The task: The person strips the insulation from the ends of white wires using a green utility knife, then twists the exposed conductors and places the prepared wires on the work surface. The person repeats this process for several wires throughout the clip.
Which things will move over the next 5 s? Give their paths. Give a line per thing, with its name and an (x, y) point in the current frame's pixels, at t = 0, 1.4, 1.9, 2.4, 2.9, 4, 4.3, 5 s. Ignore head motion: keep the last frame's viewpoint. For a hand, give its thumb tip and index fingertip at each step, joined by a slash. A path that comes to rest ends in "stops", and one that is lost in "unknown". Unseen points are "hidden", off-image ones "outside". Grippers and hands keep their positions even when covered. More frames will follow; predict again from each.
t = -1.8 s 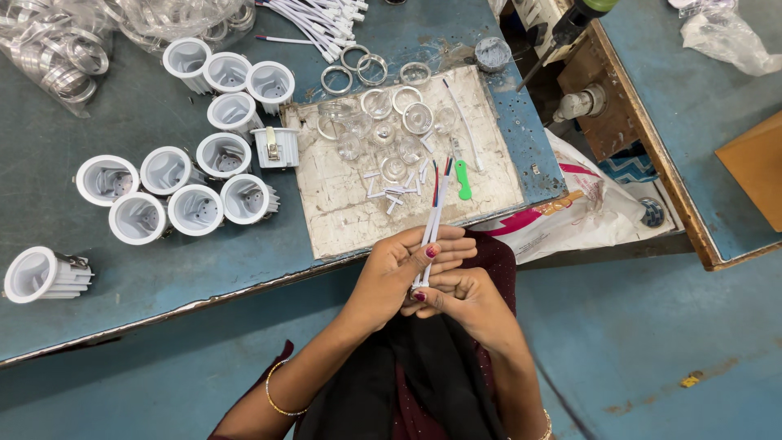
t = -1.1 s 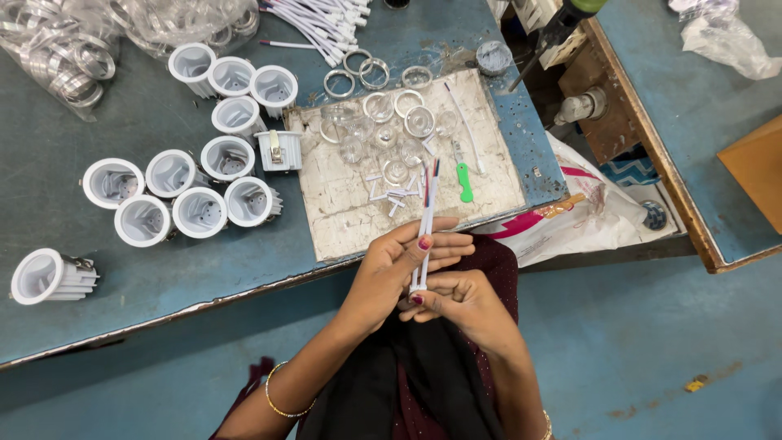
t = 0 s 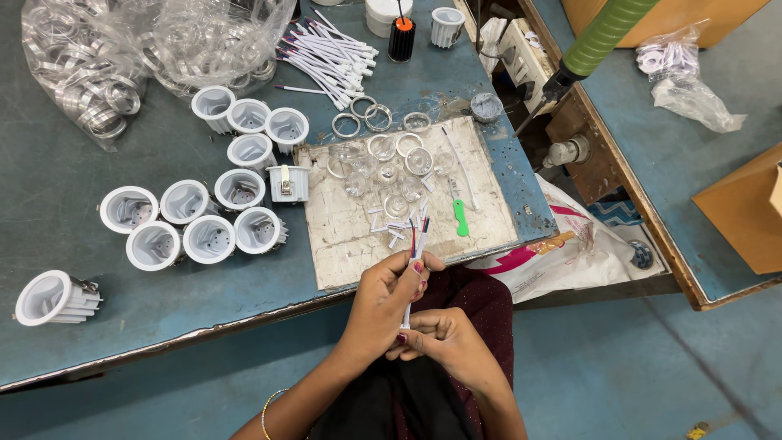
white wire with connector: (408, 276) (398, 282) (338, 165) (328, 164) (310, 156) (370, 255) (378, 258) (389, 264)
white wire with connector: (415, 271) (406, 277) (458, 172) (464, 165) stops
white wire with connector: hidden hidden hidden hidden hidden (379, 240) (385, 248) (398, 257)
left hand: (420, 266)/(440, 271) (400, 254)/(431, 253) (319, 131)/(349, 125) (303, 121)/(335, 118) (285, 108)/(318, 104) (356, 224)/(393, 216) (364, 232)/(400, 223) (374, 239)/(416, 234)
right hand: (403, 333)/(391, 337) (400, 331)/(387, 334) (469, 207)/(468, 210) (401, 113)/(413, 114) (314, 58)/(313, 54) (405, 305)/(399, 289) (408, 312)/(400, 295) (409, 315)/(398, 304)

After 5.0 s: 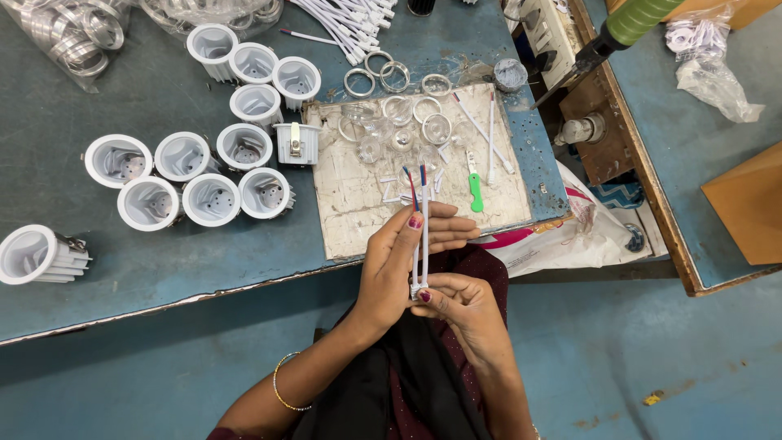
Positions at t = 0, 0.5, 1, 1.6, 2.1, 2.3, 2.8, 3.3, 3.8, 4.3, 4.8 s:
left hand: (411, 215)/(451, 211) (415, 215)/(458, 216) (436, 235)/(463, 227) (430, 223)/(455, 221) (419, 211)/(439, 201) (416, 210)/(438, 210) (420, 217)/(437, 222) (421, 218)/(438, 224) (415, 214)/(440, 225) (427, 220)/(448, 220) (425, 214)/(454, 217)
right hand: (428, 291)/(416, 278) (429, 293)/(416, 282) (429, 295)/(417, 285) (425, 295)/(409, 290) (422, 287)/(408, 281) (421, 289)/(407, 282) stops

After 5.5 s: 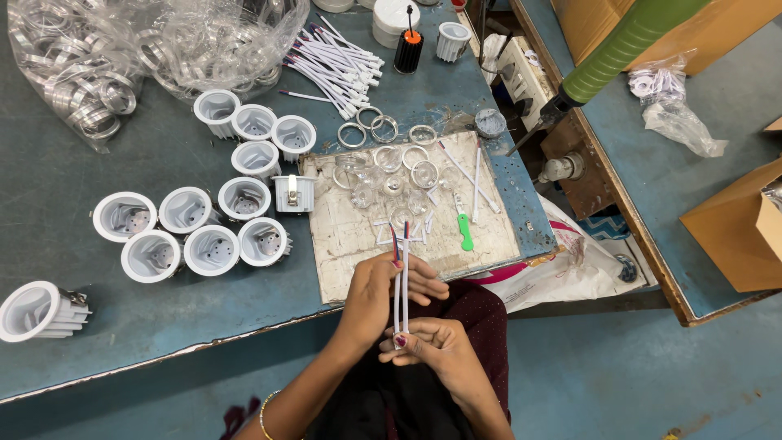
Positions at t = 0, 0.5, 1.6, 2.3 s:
white wire with connector: (397, 286) (397, 264) (363, 200) (358, 215)
white wire with connector: (404, 284) (404, 259) hidden hidden
left hand: (387, 252)/(428, 273) (397, 230)/(424, 237) (349, 164)/(379, 168) (350, 179)/(378, 182)
right hand: (402, 335)/(388, 333) (409, 311)/(394, 305) (319, 95)/(333, 90) (339, 94)/(342, 83)

